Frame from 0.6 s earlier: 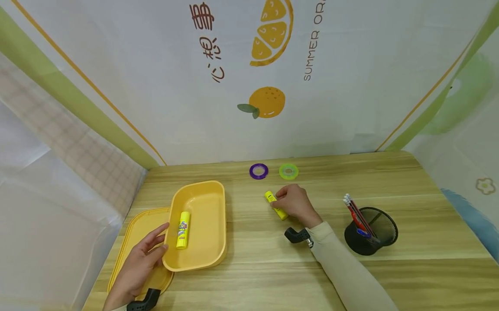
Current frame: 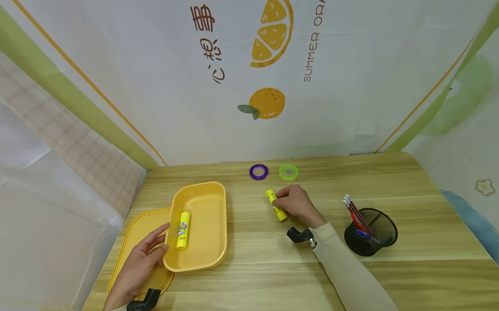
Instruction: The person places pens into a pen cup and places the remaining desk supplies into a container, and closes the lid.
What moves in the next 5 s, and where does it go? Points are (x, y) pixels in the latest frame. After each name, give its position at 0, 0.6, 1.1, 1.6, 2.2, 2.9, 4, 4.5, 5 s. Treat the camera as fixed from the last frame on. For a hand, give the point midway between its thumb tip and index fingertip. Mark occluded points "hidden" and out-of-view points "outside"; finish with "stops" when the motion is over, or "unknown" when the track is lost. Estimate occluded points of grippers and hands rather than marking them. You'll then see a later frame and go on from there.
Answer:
yellow glue stick: (276, 205) (272, 204) (266, 202) (257, 202) (242, 206) (223, 208) (196, 220) (194, 222) (192, 227)
right hand: (270, 201) (267, 200) (261, 198) (253, 197) (238, 201) (218, 203) (192, 212) stops

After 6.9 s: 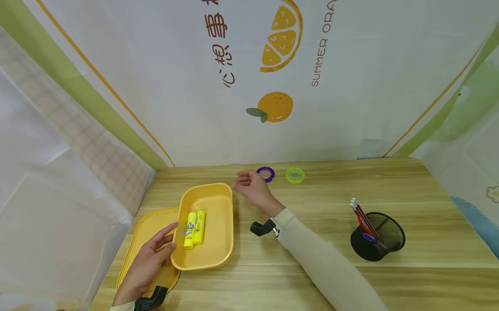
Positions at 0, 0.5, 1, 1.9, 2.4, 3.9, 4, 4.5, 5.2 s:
purple tape roll: (266, 175) (266, 175) (264, 174) (264, 174) (266, 175) (251, 177) (248, 179) (235, 187) (220, 206)
right hand: (231, 180) (250, 173) (259, 173) (261, 174) (261, 174) (249, 178) (246, 179) (231, 188) (217, 206)

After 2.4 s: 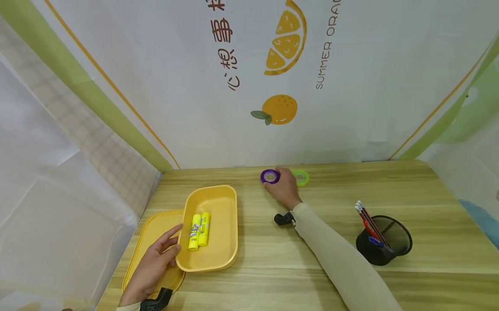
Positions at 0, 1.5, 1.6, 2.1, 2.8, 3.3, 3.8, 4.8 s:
purple tape roll: (271, 177) (256, 179) (253, 181) (239, 189) (225, 208) (216, 218) (216, 219) (223, 224)
right hand: (266, 176) (253, 180) (250, 181) (236, 190) (221, 207) (212, 218) (210, 217) (212, 213)

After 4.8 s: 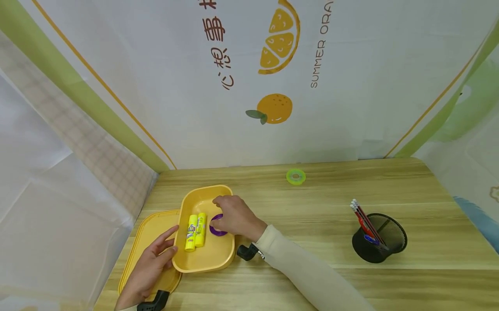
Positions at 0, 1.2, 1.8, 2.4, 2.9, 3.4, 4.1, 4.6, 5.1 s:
right hand: (208, 214) (221, 198) (240, 190) (267, 179) (285, 174) (293, 175) (293, 176) (293, 175) (288, 176)

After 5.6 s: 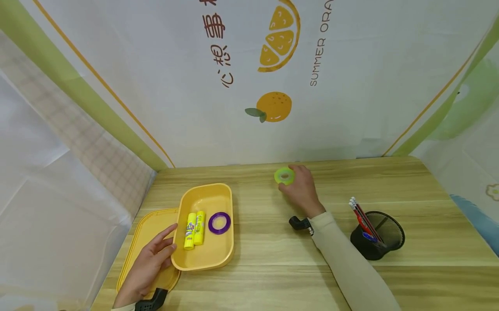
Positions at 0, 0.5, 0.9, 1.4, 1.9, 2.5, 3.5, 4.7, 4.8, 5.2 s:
green tape roll: (285, 176) (266, 181) (253, 188) (237, 201) (221, 217) (209, 233) (214, 244) (219, 248) stops
left hand: (172, 234) (171, 235) (171, 235) (171, 235) (171, 234) (171, 234) (171, 235) (167, 234) (163, 235) (136, 244)
right hand: (281, 176) (263, 180) (248, 188) (232, 202) (216, 216) (203, 234) (202, 240) (209, 226) (210, 226) (218, 224)

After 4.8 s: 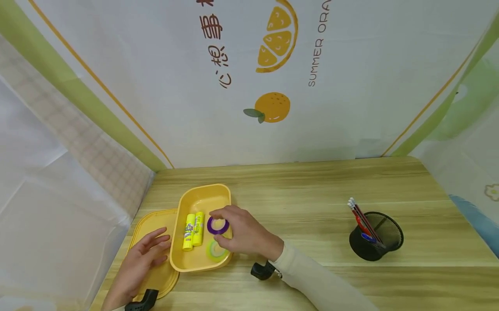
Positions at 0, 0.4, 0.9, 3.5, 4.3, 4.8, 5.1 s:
yellow container lid: (148, 250) (148, 250) (148, 250) (148, 246) (152, 239) (161, 232) (168, 232)
left hand: (161, 236) (134, 245) (115, 257) (111, 251) (124, 237) (142, 226) (155, 221)
right hand: (208, 227) (217, 224) (225, 218) (224, 221) (226, 214) (221, 211) (217, 210)

